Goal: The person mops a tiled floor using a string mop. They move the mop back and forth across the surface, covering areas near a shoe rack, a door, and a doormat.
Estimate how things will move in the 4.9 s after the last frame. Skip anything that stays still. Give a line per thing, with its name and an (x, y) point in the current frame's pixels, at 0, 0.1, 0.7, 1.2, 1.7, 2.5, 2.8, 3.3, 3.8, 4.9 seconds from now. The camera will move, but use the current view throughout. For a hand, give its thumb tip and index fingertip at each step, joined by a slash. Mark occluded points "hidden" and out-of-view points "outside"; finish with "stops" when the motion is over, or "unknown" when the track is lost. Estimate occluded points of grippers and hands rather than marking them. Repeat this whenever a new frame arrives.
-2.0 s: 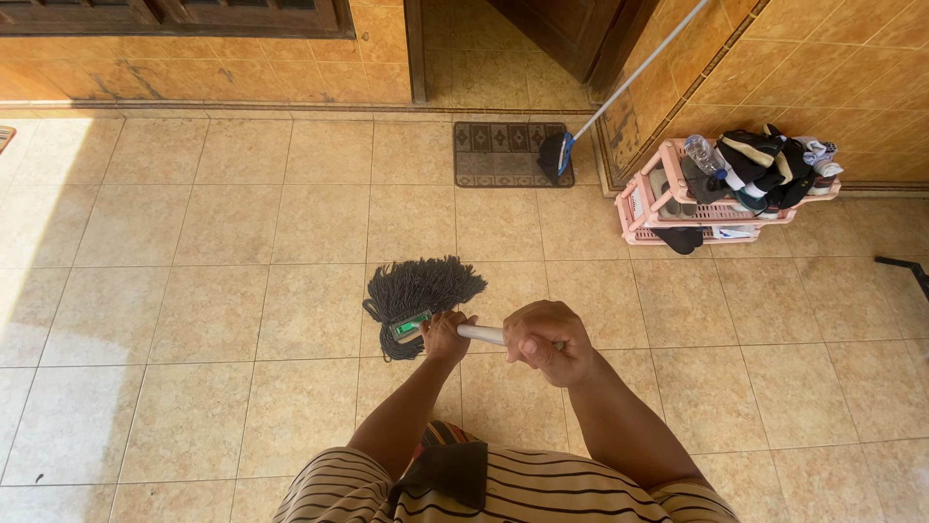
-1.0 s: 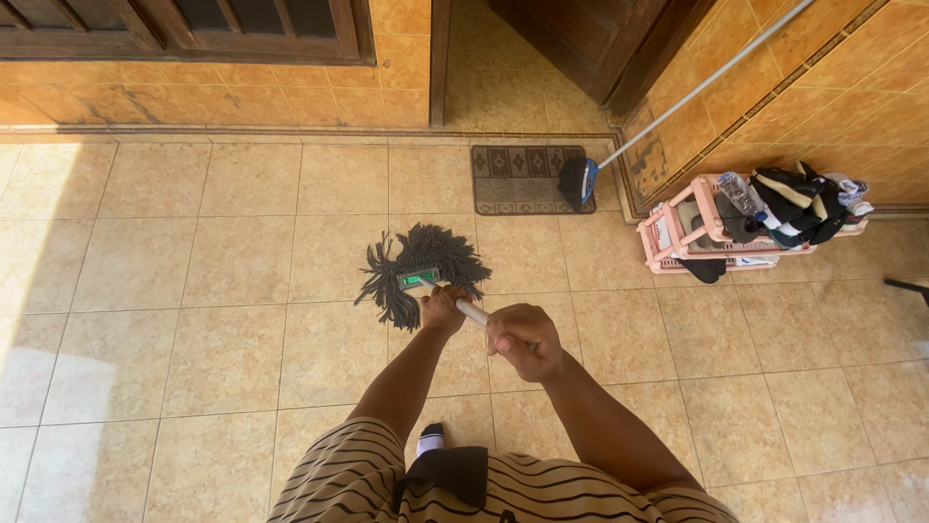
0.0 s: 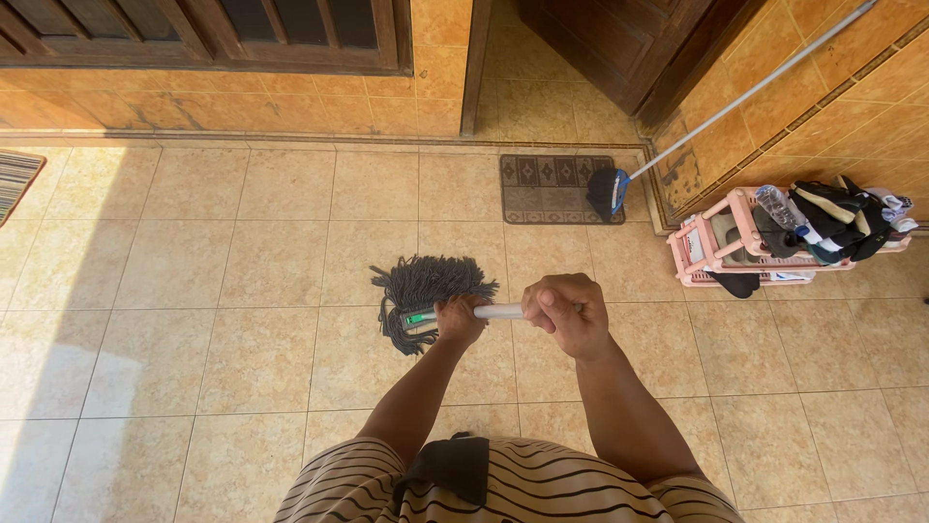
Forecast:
gray string mop with green clamp and silver handle: (421, 312) (421, 296) (407, 272) (388, 301) (387, 244) (386, 200) (381, 225) (369, 227) (331, 213) (283, 240)
left hand: (485, 309)/(483, 307) (481, 300)/(476, 302) (469, 289)/(461, 292) (460, 295)/(455, 301) (446, 278)/(439, 280) (432, 248)/(424, 252) (431, 244)/(421, 248) (421, 248)/(414, 252) (407, 241)/(398, 244) (373, 257)/(368, 267)
right hand: (543, 298)/(535, 325) (521, 316)/(518, 338) (487, 313)/(483, 325) (491, 295)/(489, 323) (468, 310)/(468, 319) (423, 284)/(437, 289) (439, 235)/(441, 247) (412, 248)/(421, 261) (384, 228)/(388, 237) (317, 259)/(325, 273)

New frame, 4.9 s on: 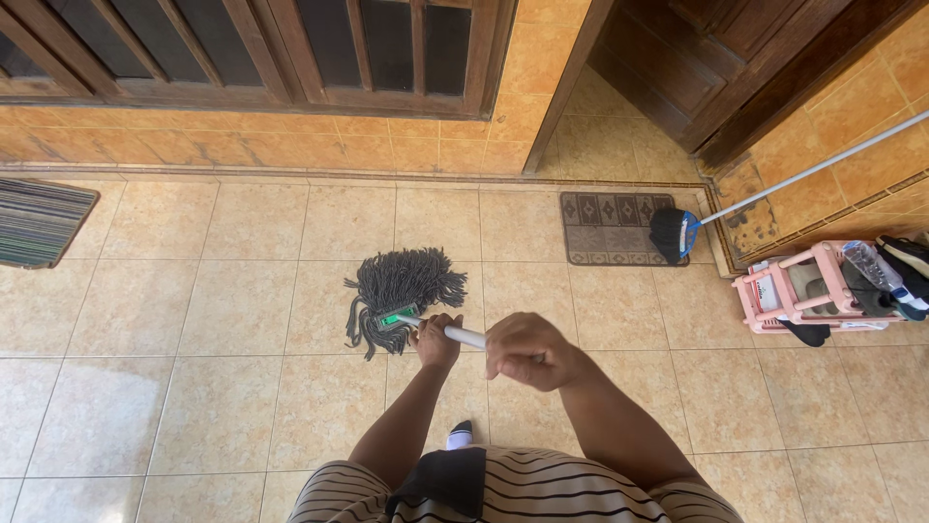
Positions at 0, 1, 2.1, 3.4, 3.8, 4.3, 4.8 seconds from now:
gray string mop with green clamp and silver handle: (399, 315) (404, 373) (379, 424) (304, 300) (272, 341) (265, 287) (248, 331)
left hand: (461, 318)/(454, 328) (457, 369)/(453, 363) (454, 391)/(453, 389) (380, 342)/(377, 341) (372, 351)/(370, 345) (347, 331)/(340, 330) (352, 352)/(347, 344)
right hand: (499, 371)/(494, 379) (459, 452)/(451, 428) (474, 441)/(460, 462) (293, 436)/(303, 445) (323, 378)/(319, 404) (224, 411)/(245, 422) (240, 396)/(250, 410)

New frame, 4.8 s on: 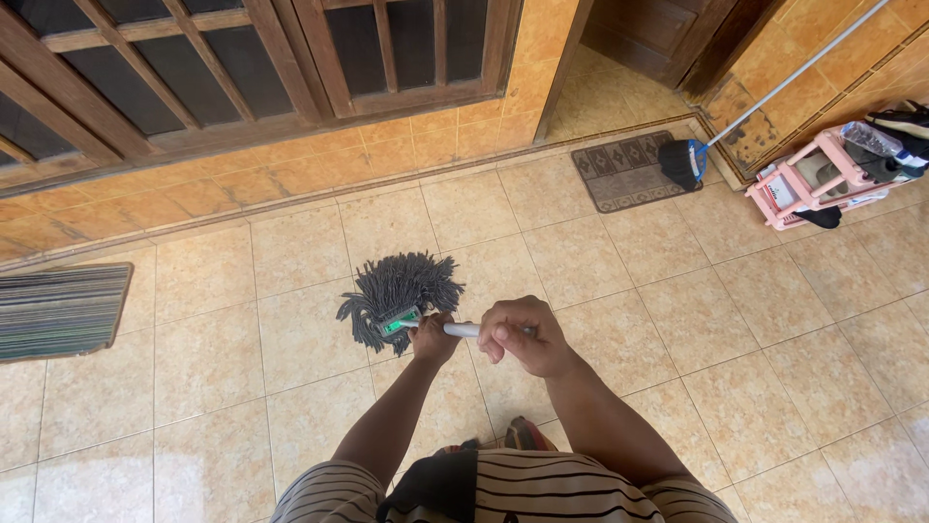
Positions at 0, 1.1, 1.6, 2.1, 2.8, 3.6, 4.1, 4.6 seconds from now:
gray string mop with green clamp and silver handle: (399, 320) (404, 270) (364, 230) (337, 273) (305, 277) (276, 277) (273, 253) (266, 320)
left hand: (462, 328)/(452, 324) (441, 293)/(436, 289) (418, 265)/(413, 269) (404, 285)/(404, 284) (386, 283)/(379, 288) (368, 292)/(360, 300) (352, 296)/(344, 300) (360, 331)/(350, 333)
right hand: (494, 331)/(488, 350) (456, 261)/(459, 282) (423, 264)/(428, 281) (383, 252)/(384, 277) (341, 248)/(342, 273) (312, 296)/(319, 312) (297, 328)/(308, 338) (295, 360)/(306, 373)

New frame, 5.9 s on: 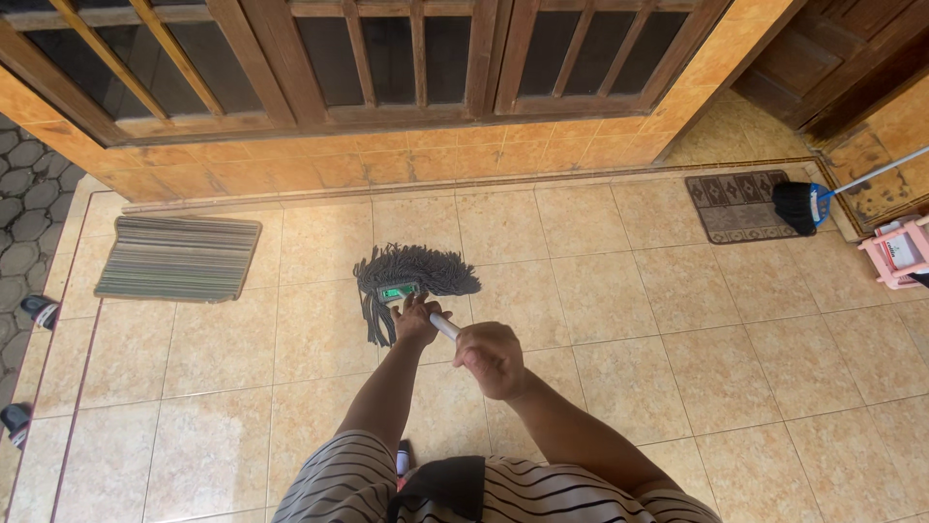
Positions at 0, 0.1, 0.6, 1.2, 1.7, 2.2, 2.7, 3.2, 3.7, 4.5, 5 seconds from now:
gray string mop with green clamp and silver handle: (399, 292) (389, 268) (341, 302) (313, 265) (288, 320) (279, 279) (246, 372) (225, 340) (207, 426) (144, 453) (120, 408)
left hand: (450, 314)/(440, 313) (438, 307)/(428, 304) (418, 318)/(411, 311) (381, 307)/(371, 304) (376, 320)/(368, 324) (360, 322)/(350, 326) (349, 366)/(339, 373) (324, 368)/(314, 371) (323, 393)/(318, 399) (280, 424)/(270, 425) (246, 425)/(236, 427)
right hand: (468, 353)/(465, 362) (442, 355)/(444, 362) (423, 310)/(416, 326) (324, 356)/(330, 361) (319, 344)/(322, 356) (298, 400)/(304, 403) (265, 442)/(264, 449) (229, 512)/(239, 508) (188, 521)/(206, 515) outside outside

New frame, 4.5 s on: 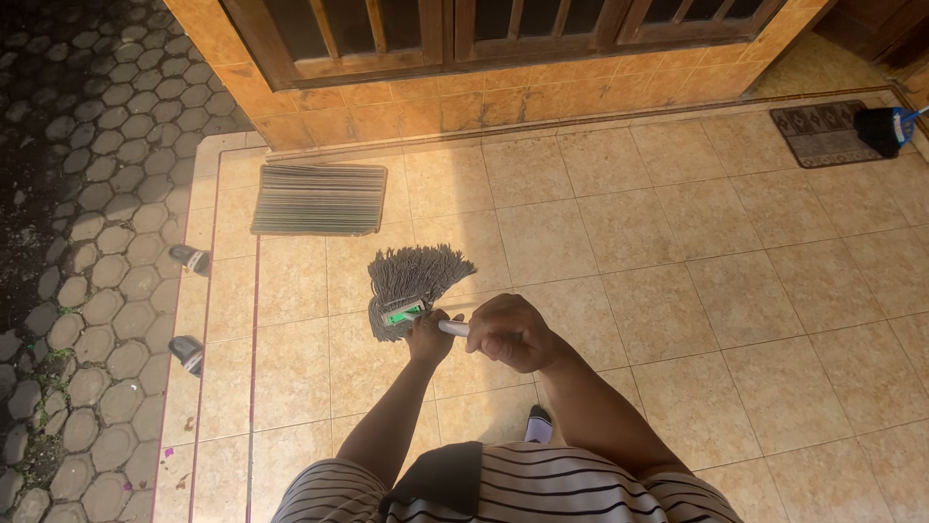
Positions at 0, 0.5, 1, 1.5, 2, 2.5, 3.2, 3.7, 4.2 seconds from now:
gray string mop with green clamp and silver handle: (404, 311) (366, 283) (344, 365) (337, 296) (338, 377) (310, 375) (282, 357) (243, 390) (231, 311)
left hand: (459, 319)/(446, 323) (424, 324)/(413, 328) (421, 351)/(414, 356) (395, 337)/(386, 337) (401, 377)/(390, 387) (378, 390)/(368, 397) (362, 376)/(352, 380) (339, 375)/(338, 366) (314, 338)/(313, 331)
right hand: (486, 347)/(478, 352) (401, 411)/(409, 415) (417, 396)/(411, 405) (361, 445)/(386, 443) (351, 520)/(368, 518) outside outside (203, 434)/(206, 441) (154, 436)/(164, 440)

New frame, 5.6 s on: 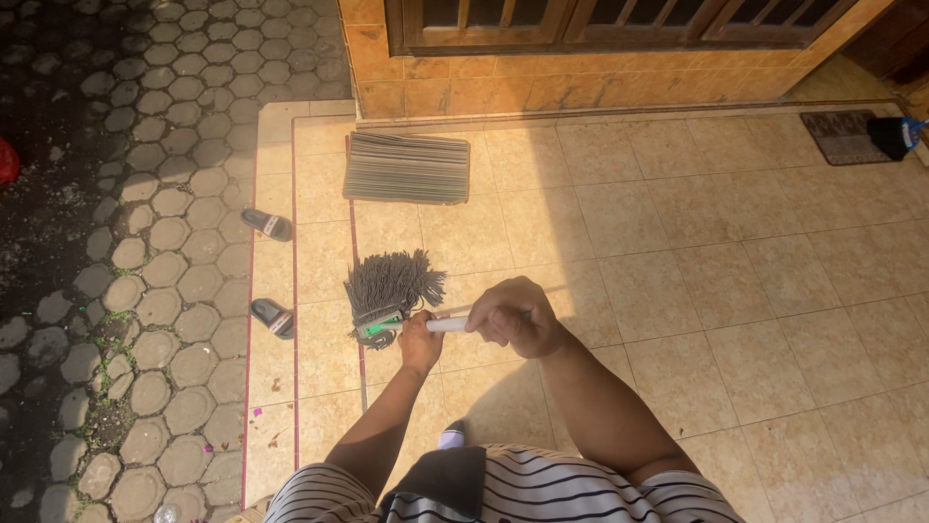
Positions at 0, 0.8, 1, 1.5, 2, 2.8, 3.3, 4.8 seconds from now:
gray string mop with green clamp and silver handle: (382, 323) (393, 306) (412, 357) (421, 418) (405, 355) (405, 371) (410, 414) (477, 388)
left hand: (446, 322)/(435, 324) (447, 327)/(438, 335) (465, 349)/(454, 358) (479, 374)/(468, 383) (465, 361)/(455, 366) (461, 374)/(453, 380) (486, 406)/(474, 403) (515, 390)/(501, 393)
right hand: (498, 311)/(478, 330) (494, 406)/(493, 410) (546, 407)/(527, 417) (575, 434)/(565, 452) (536, 464)/(533, 465) (497, 513)/(500, 518) (579, 492)/(558, 507) outside

